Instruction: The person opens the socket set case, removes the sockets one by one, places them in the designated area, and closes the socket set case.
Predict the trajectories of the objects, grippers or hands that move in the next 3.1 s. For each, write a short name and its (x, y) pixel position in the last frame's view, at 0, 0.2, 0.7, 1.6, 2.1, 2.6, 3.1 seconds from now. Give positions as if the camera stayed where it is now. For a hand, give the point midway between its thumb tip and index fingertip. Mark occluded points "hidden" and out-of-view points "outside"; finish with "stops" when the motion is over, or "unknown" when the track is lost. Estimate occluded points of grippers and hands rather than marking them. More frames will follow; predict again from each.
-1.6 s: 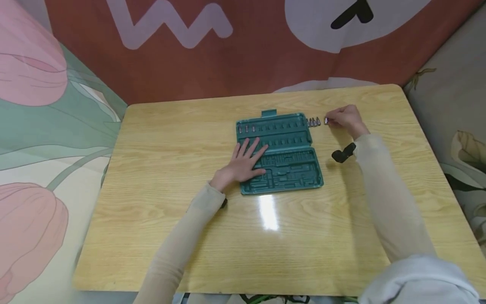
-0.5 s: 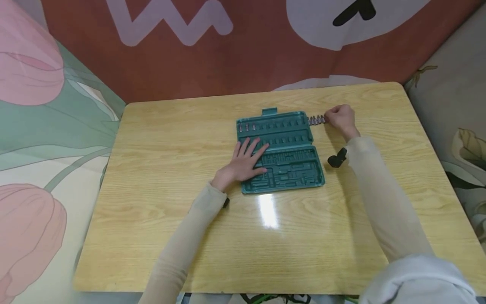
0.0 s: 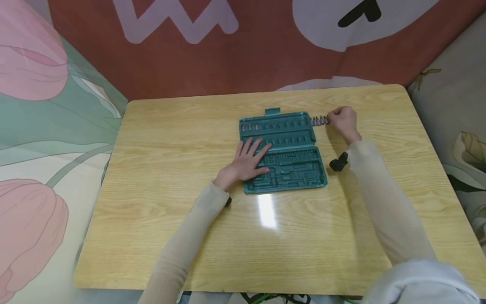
right hand: (333, 115) (329, 113) (277, 118) (258, 122) stops

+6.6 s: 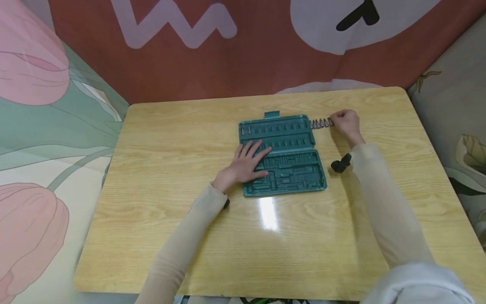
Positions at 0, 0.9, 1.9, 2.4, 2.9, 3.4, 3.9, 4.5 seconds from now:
small metal bit socket: (250, 130) (250, 130) (250, 130) (249, 129) (249, 129) (253, 129) (288, 117) (339, 117)
right hand: (336, 116) (335, 112) (253, 127) (250, 127) (251, 125) (254, 124) (290, 110) (344, 110)

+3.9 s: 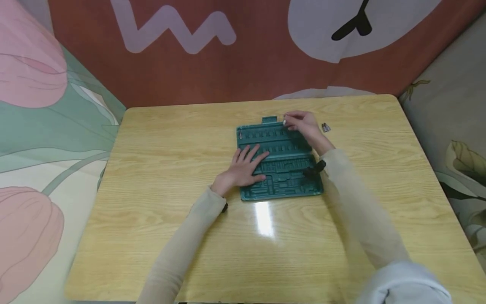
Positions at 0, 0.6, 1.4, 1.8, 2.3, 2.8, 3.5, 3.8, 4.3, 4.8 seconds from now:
small metal bit socket: (285, 122) (335, 123) (332, 127) stops
right hand: (287, 115) (339, 116) (333, 122) (333, 123) (336, 121) (336, 121) (322, 114) (295, 110) (252, 128) (246, 132)

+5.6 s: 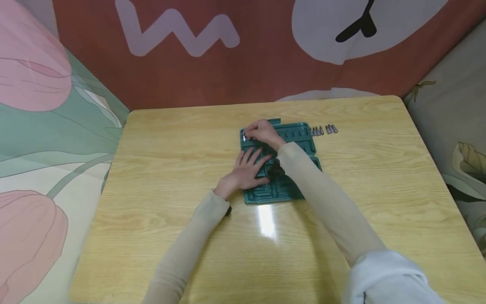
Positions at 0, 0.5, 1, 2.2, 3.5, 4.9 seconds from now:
small metal bit socket: (245, 137) (244, 135) (246, 133) (337, 119) (339, 128) (340, 129)
right hand: (247, 133) (246, 132) (248, 129) (338, 116) (341, 125) (333, 137)

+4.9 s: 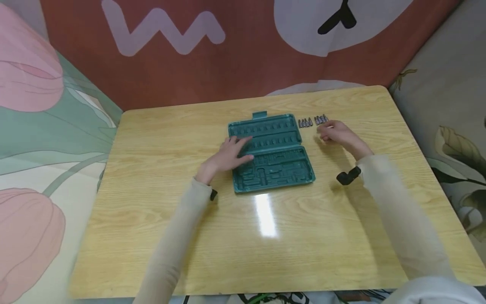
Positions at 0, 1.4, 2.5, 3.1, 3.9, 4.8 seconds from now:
green plastic socket case: (270, 151) (268, 149) (268, 142) (269, 144) (267, 140) (265, 134)
left hand: (254, 146) (233, 137) (230, 129) (236, 140) (248, 133) (262, 138)
right hand: (321, 127) (302, 128) (305, 121) (301, 131) (286, 130) (275, 138)

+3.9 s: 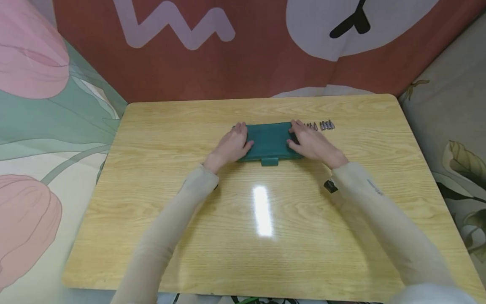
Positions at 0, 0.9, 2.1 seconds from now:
left hand: (252, 134) (265, 140) (265, 140)
right hand: (291, 133) (278, 141) (276, 142)

